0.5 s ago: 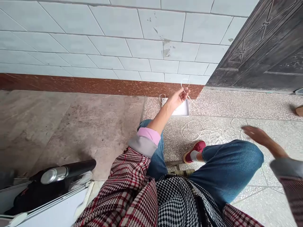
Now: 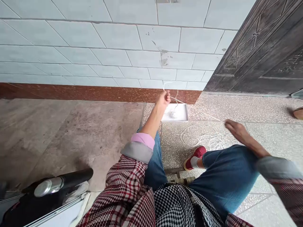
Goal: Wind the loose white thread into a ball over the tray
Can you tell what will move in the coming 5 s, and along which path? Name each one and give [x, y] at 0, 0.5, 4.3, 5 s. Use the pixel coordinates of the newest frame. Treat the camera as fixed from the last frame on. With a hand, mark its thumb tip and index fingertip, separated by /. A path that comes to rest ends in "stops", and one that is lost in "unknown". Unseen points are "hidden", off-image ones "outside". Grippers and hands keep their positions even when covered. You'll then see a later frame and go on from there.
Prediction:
loose white thread: [189, 105] [190, 97] [188, 98] [192, 103]
left hand: [168, 93]/[169, 91] [186, 98]/[188, 96] [179, 95]/[182, 93] [165, 91]/[166, 87]
right hand: [223, 126]/[228, 130] [211, 116]/[211, 118] [236, 127]/[241, 129] [273, 136]/[278, 141]

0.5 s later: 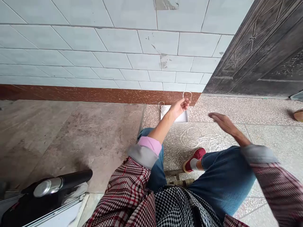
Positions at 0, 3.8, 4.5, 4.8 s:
loose white thread: [188, 99] [187, 100] [191, 105] [187, 100]
left hand: [185, 100]/[187, 98] [179, 97]/[180, 95] [164, 94]/[165, 89] [181, 98]/[184, 95]
right hand: [210, 117]/[209, 119] [234, 129]/[239, 131] [272, 138]/[277, 143] [210, 118]/[210, 117]

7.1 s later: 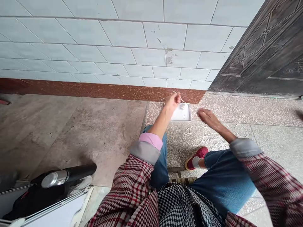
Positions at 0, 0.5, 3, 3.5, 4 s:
loose white thread: [187, 105] [187, 103] [191, 104] [189, 101] [190, 99]
left hand: [177, 94]/[178, 90] [178, 95]/[180, 91] [182, 94]/[185, 91] [176, 92]/[179, 88] [185, 97]/[188, 93]

